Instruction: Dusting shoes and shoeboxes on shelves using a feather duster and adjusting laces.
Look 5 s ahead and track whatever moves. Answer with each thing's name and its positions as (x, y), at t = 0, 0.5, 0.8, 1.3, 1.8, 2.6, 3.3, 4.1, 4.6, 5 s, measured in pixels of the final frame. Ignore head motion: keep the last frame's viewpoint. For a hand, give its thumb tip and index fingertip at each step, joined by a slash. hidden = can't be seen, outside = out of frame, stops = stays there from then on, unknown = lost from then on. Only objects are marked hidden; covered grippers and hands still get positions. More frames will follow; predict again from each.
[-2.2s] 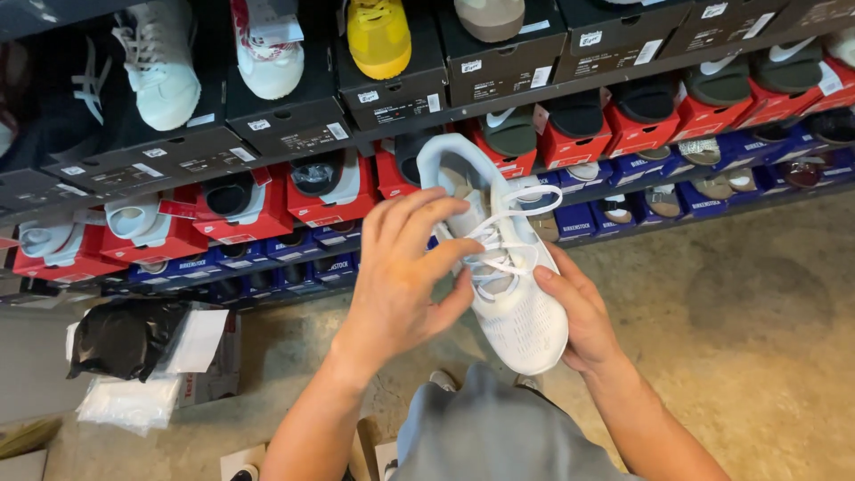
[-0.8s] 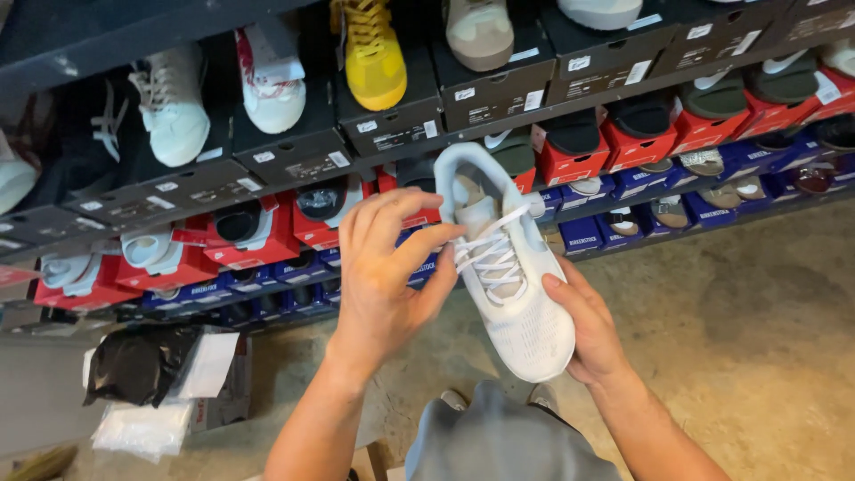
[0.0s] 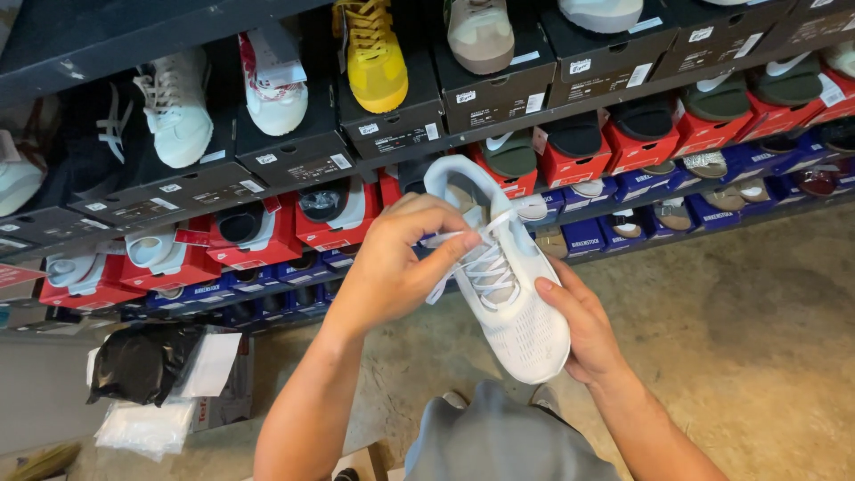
white lace-up running shoe: (501, 274) (506, 273) (507, 269) (511, 292) (521, 298) (511, 294) (522, 309) (530, 304) stops
left hand: (472, 246)/(463, 239) (436, 250)/(439, 218) (436, 256)/(433, 240) (493, 246)/(486, 234) (497, 252)/(480, 193) (444, 225)/(452, 183) (473, 261)/(488, 245) (494, 271)/(502, 240) (517, 259)/(512, 234) (496, 250)/(498, 239)
right hand: (544, 282)/(527, 254) (550, 282)/(529, 258) (551, 279)/(528, 255) (547, 293)/(529, 263) (562, 299)/(542, 267) (558, 305)/(540, 269) (562, 318)/(547, 276) (571, 311)/(550, 272) (572, 308)/(549, 270) (575, 302)/(547, 270)

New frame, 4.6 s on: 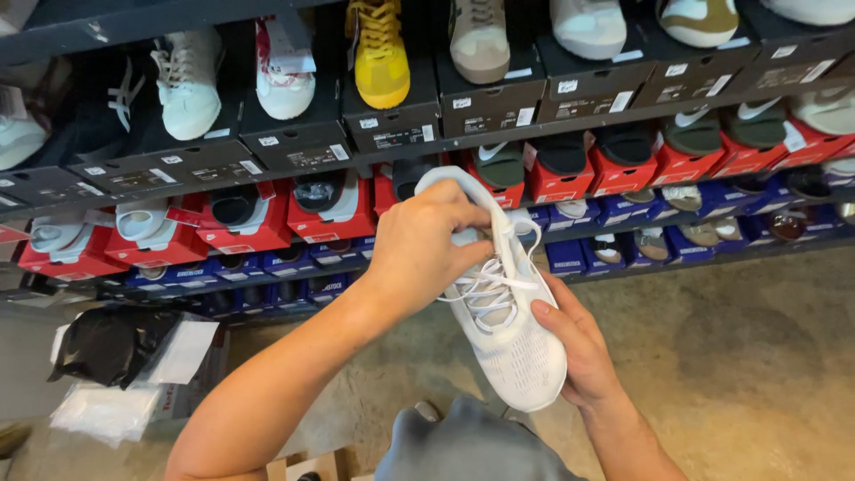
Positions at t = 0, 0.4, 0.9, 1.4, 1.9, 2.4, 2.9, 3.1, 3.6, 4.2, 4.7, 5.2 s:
white lace-up running shoe: (502, 297) (502, 300) (502, 300) (506, 302) (507, 291) (507, 288) (491, 298) (492, 295) (475, 298) (476, 302) (499, 273) (467, 223)
left hand: (490, 249)/(488, 226) (471, 238)/(474, 228) (443, 189)/(437, 187) (441, 219)/(446, 212) (442, 281)/(440, 239) (434, 268)/(437, 257) (429, 263)/(423, 259) (421, 265)/(419, 262) (416, 257)/(404, 256) (413, 284)/(405, 276) (459, 224)/(454, 214) (403, 229)/(355, 175)
right hand: (540, 305)/(523, 272) (543, 300)/(521, 271) (540, 303)/(514, 280) (548, 308)/(527, 279) (552, 304)/(533, 271) (557, 306)/(539, 268) (538, 312)/(533, 271) (536, 310)/(527, 274) (520, 309)/(505, 276) (516, 314)/(513, 279) (535, 285)/(511, 267) (506, 236)/(469, 229)

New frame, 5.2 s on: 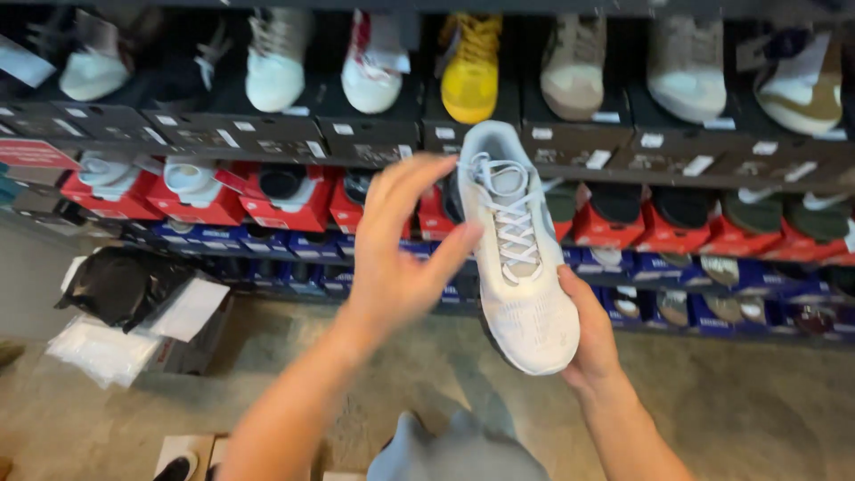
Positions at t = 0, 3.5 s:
white lace-up running shoe: (517, 250) outside
left hand: (486, 250)/(452, 186) outside
right hand: (563, 273)/(523, 257) (545, 359)/(537, 349)

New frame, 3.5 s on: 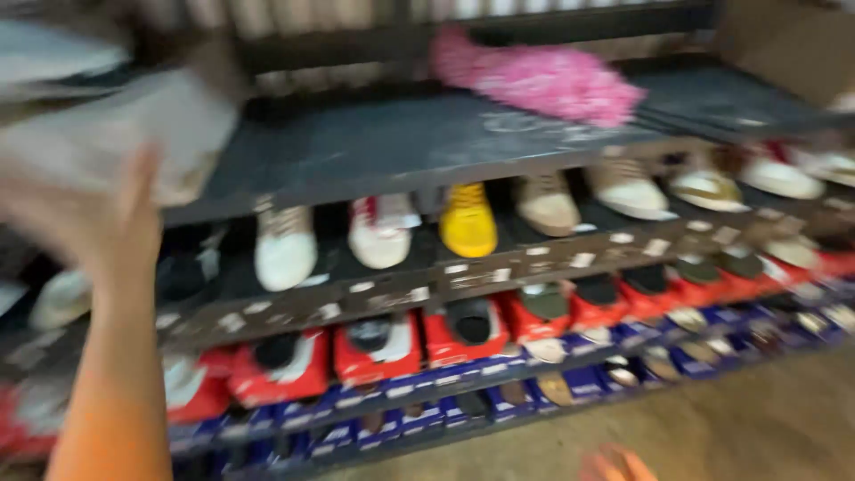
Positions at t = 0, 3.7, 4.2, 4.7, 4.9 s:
pink feather duster: (541, 77) (822, 348) outside outside (809, 397)
tan and white shoebox: hidden outside outside (773, 371) (760, 386)
left hand: (154, 190)/(12, 159) outside outside/(823, 138) (786, 449)/(707, 406) (766, 472)/(690, 425)
right hand: (607, 455)/(592, 446) (769, 426)/(770, 413) unknown

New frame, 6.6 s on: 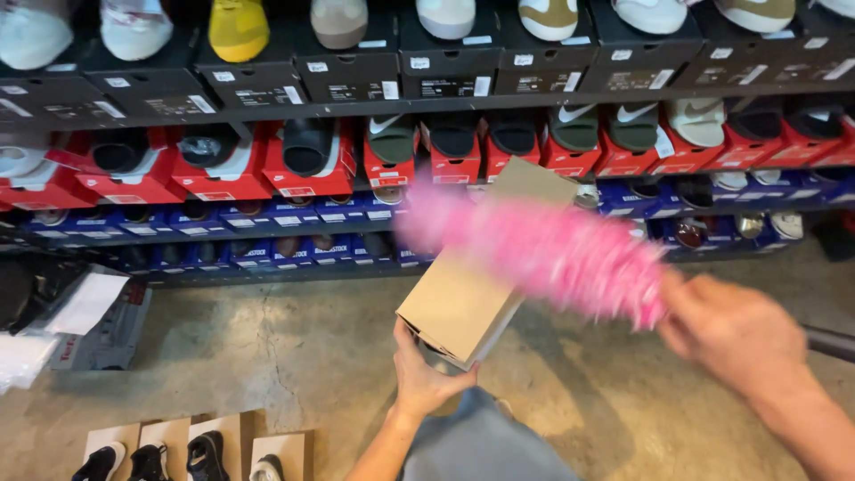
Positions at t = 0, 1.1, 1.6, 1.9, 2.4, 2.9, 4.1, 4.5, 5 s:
pink feather duster: (541, 254) (649, 197) (726, 183) (476, 319) (568, 227) (640, 218) (758, 210) (516, 235) (450, 326)
tan and white shoebox: (484, 267) (482, 270) (492, 260) (492, 233) (493, 241) (498, 235) (475, 257) (433, 241) (466, 217)
left hand: (475, 362)/(410, 304) (451, 367)/(405, 306) (404, 299)/(442, 293) (403, 284)/(446, 280) (412, 281)/(455, 278) (442, 291)/(465, 282) (404, 269)/(440, 265) (379, 245)/(424, 237) (389, 249)/(435, 239)
right hand: (664, 310)/(671, 283) (710, 302)/(718, 295) (658, 315)/(655, 307) (570, 370)/(579, 345) (607, 332)/(611, 322) (603, 317)/(604, 322) (639, 317)/(616, 322) (559, 344)/(555, 335) (556, 382)/(549, 362)

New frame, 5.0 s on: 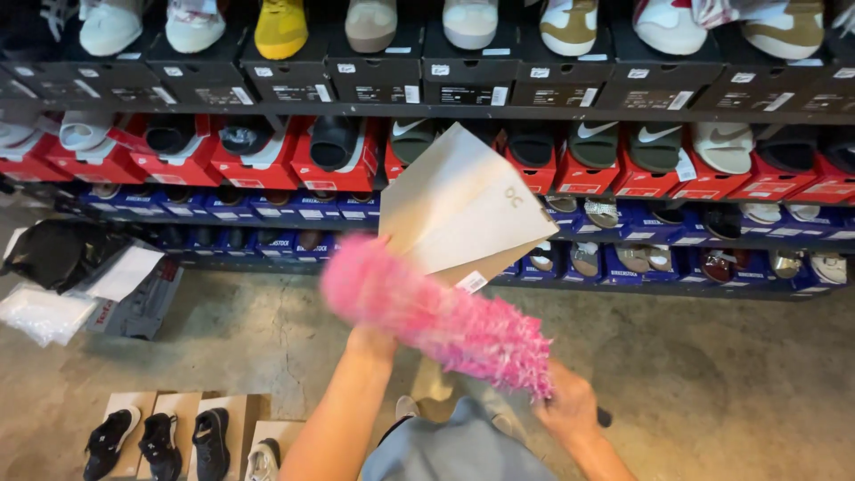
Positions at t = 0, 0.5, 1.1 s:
pink feather duster: (441, 318) (528, 291) (694, 212)
tan and white shoebox: (461, 211) (464, 221) (532, 287)
left hand: (385, 233)/(431, 230) (395, 265)/(410, 245) (462, 331)/(455, 270)
right hand: (537, 385)/(532, 365) (637, 368)/(640, 355) (644, 303)/(622, 320)

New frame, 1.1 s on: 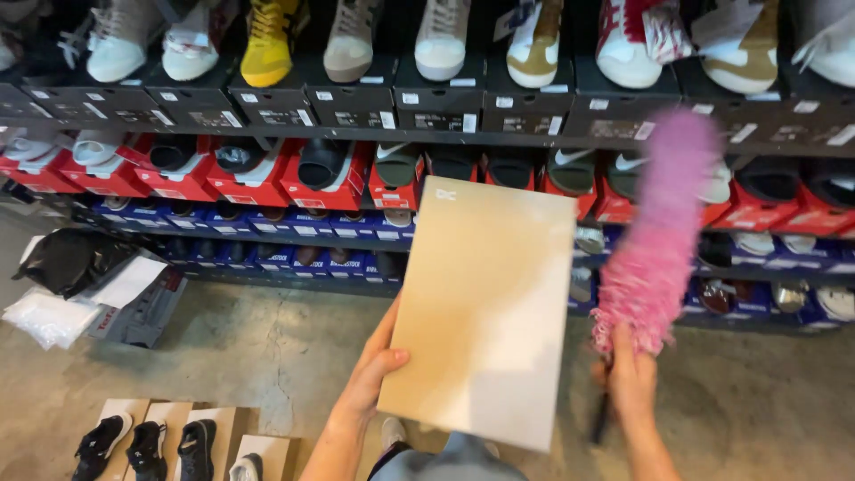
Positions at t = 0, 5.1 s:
pink feather duster: (657, 240) (676, 217)
tan and white shoebox: (481, 310) outside
left hand: (405, 351)/(410, 291) (473, 112)/(433, 24)
right hand: (608, 331)/(589, 348) (555, 325)/(569, 296)

